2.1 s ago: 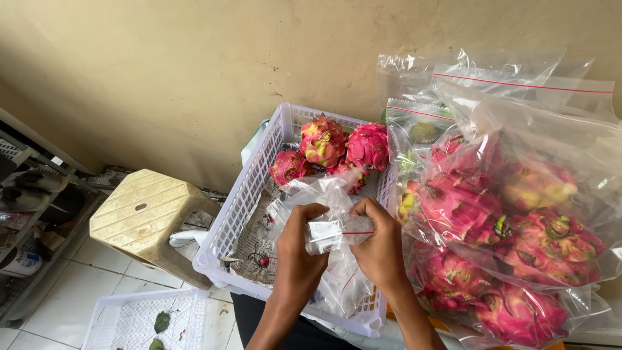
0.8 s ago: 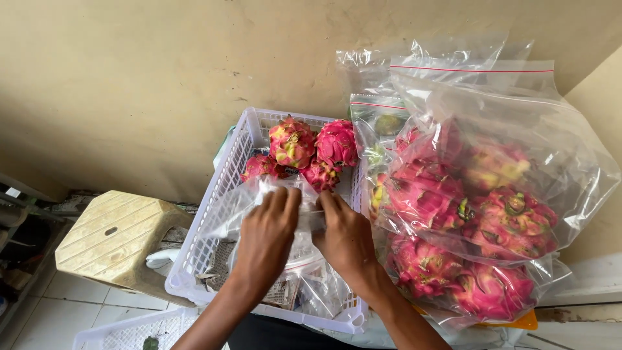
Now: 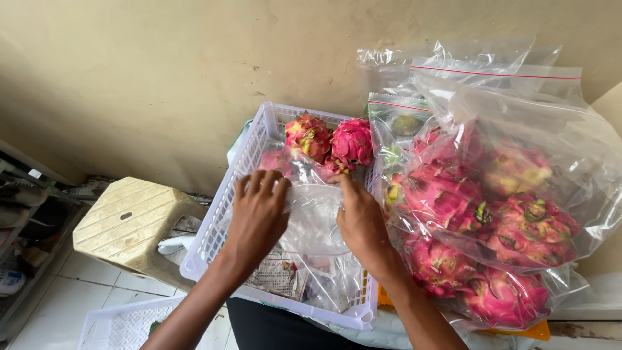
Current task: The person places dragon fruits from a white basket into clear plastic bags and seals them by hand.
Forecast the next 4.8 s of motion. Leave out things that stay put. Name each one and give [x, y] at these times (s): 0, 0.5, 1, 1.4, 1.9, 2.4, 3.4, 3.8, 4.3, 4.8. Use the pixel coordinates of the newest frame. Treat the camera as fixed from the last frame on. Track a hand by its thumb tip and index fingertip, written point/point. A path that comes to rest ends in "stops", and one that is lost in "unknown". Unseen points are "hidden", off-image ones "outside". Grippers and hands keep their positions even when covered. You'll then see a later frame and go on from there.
clear zip bag with red line: [309, 212] [303, 216] [299, 220] [288, 223] [292, 228] [291, 229] [287, 219] [290, 221] [291, 212] [295, 216]
left hand: [278, 212]/[286, 189] [263, 214]/[268, 196] [258, 219]/[262, 199] [253, 220]/[262, 194] [264, 234]/[259, 196] [255, 219]/[266, 205] [244, 217]/[249, 189] [260, 207]/[260, 197] [271, 222]/[259, 205] [275, 192]/[279, 181]
right hand: [343, 211]/[331, 183] [343, 221]/[341, 204] [332, 232]/[338, 190] [312, 220]/[297, 199] [315, 214]/[317, 199] [311, 225]/[303, 201] [318, 228]/[329, 211] [315, 218]/[329, 184] [307, 243]/[283, 233] [297, 254]/[279, 252]

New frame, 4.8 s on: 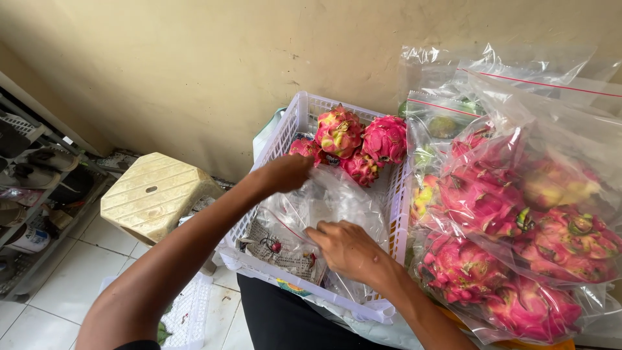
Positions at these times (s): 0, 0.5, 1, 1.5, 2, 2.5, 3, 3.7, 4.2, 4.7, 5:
clear zip bag with red line: [323, 206] [314, 222] [315, 210] [309, 216] [304, 233] [315, 216] [316, 217] [322, 216] [323, 215] [321, 213] [320, 208]
large pink dragon fruit: [385, 139] [385, 139] [384, 138] [375, 134] [289, 191] [312, 227] [311, 221] [332, 218] [330, 219] [328, 219] [323, 207]
left hand: [304, 181]/[308, 171] [313, 207]/[316, 198] [322, 183]/[306, 196] [322, 213]/[312, 199] [306, 183]/[310, 189] [312, 203]/[305, 203] [313, 204]/[316, 182] [299, 238]/[291, 219] [288, 212]/[286, 197] [283, 207]/[297, 192] [286, 201]/[303, 172]
right hand: [325, 242]/[307, 238] [344, 176]/[342, 179] [375, 152]/[359, 127] [364, 162]/[373, 119] [293, 222]/[305, 162] [313, 252]/[311, 201] [303, 231]/[321, 206] [323, 234]/[332, 202] [318, 233]/[340, 206] [331, 226]/[343, 212] [339, 201]/[350, 206]

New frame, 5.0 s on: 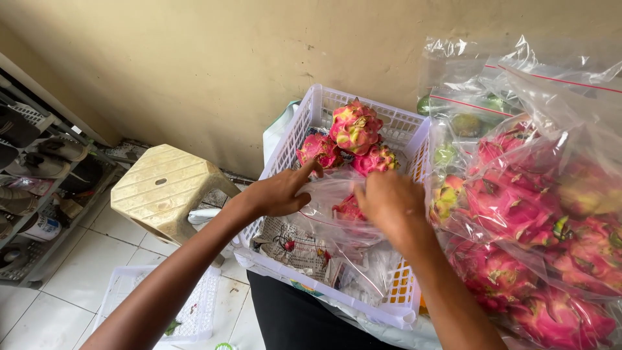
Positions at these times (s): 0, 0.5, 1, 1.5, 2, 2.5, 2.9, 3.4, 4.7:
clear zip bag with red line: [340, 207] [343, 203] [346, 207] [335, 221] [334, 226] [346, 235] [334, 235] [332, 236] [329, 221]
large pink dragon fruit: [352, 212] [352, 212] [352, 212] [352, 212] hidden hidden hidden hidden [350, 228]
pink and yellow dragon fruit: [356, 127] [350, 125] [360, 107] [331, 166] [352, 189] [347, 196] [341, 201] [341, 209] [307, 228]
left hand: [305, 198]/[323, 169] [309, 194]/[312, 175] [303, 195]/[327, 205] [311, 229]/[323, 219] [320, 219]/[311, 202] [325, 254]/[330, 234] [317, 240]/[326, 215] [316, 235]/[316, 209] [333, 210]/[316, 188]
right hand: [359, 200]/[369, 204] [348, 158]/[345, 110] [348, 134]/[373, 83] [342, 160]/[355, 157] [356, 172]/[360, 156] [355, 191]/[361, 167] [338, 226]/[344, 174] [339, 238]/[335, 174] [361, 200]/[335, 174]

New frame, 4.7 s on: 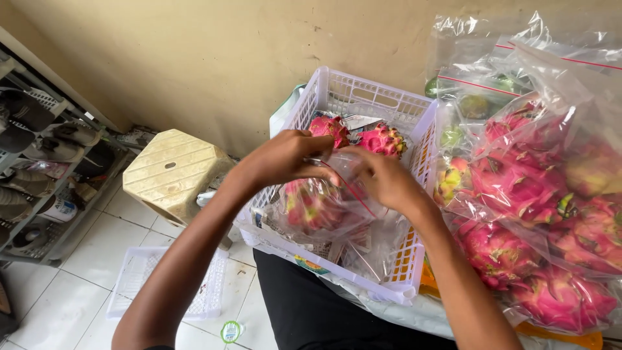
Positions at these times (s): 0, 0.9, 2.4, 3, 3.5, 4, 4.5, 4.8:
clear zip bag with red line: [332, 196] [335, 179] [346, 171] [357, 193] [355, 194] [346, 189] [341, 194] [340, 203]
large pink dragon fruit: [352, 199] [355, 190] [370, 195] [369, 213] [367, 215] [367, 212] [365, 212] [367, 206]
left hand: [336, 185]/[320, 163] [270, 153]/[252, 138] [249, 143]/[245, 128] [284, 169]/[270, 157] [287, 175]/[260, 182] [281, 174]/[262, 176] [298, 173]/[295, 171] [324, 187]/[319, 184]
right hand: [364, 177]/[339, 152] [417, 132]/[427, 131] [483, 91]/[484, 83] [289, 182]/[292, 151] [296, 169]/[307, 165] [314, 163]/[317, 163] [317, 173]/[317, 169] [326, 181]/[331, 180]

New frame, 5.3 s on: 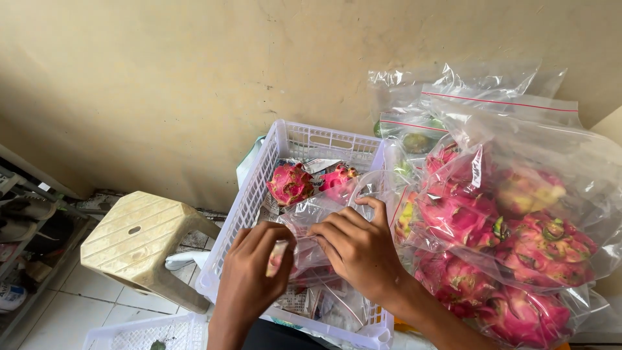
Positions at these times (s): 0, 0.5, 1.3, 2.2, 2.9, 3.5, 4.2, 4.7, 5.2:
large pink dragon fruit: [316, 253] [329, 239] hidden [339, 248] stops
left hand: [287, 250]/[289, 245] [303, 236]/[304, 242] [318, 238]/[317, 235] [306, 228]/[308, 232] [314, 225]/[316, 229] [308, 224]/[308, 226] [313, 221]/[316, 227] [323, 223]/[324, 231] [330, 227]/[330, 224]
right hand: [317, 233]/[312, 231] [343, 236]/[327, 235] [326, 238]/[325, 231] [338, 234]/[335, 229] [327, 231]/[330, 227] [339, 222]/[336, 221] stops

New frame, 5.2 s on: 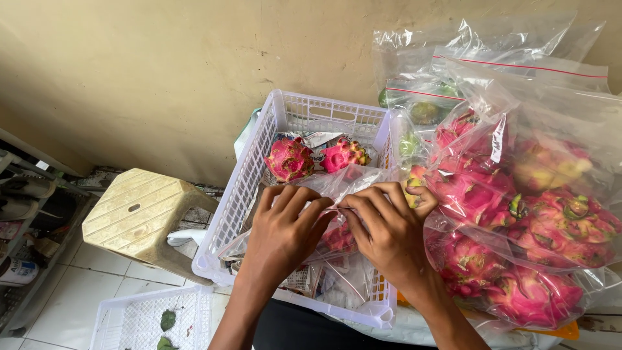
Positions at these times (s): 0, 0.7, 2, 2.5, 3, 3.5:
clear zip bag with red line: [328, 209] [329, 210] [326, 215] [325, 221] [313, 225] [307, 224]
left hand: [330, 210]/[330, 207] [336, 211]/[337, 212] [347, 215]/[343, 210] [330, 201]/[336, 213] [242, 210]/[248, 215] [214, 209]/[206, 219]
right hand: [344, 204]/[341, 202] [349, 202]/[350, 208] [368, 208]/[363, 214] [353, 219]/[359, 214] [412, 189]/[407, 187] [363, 194]/[419, 152]

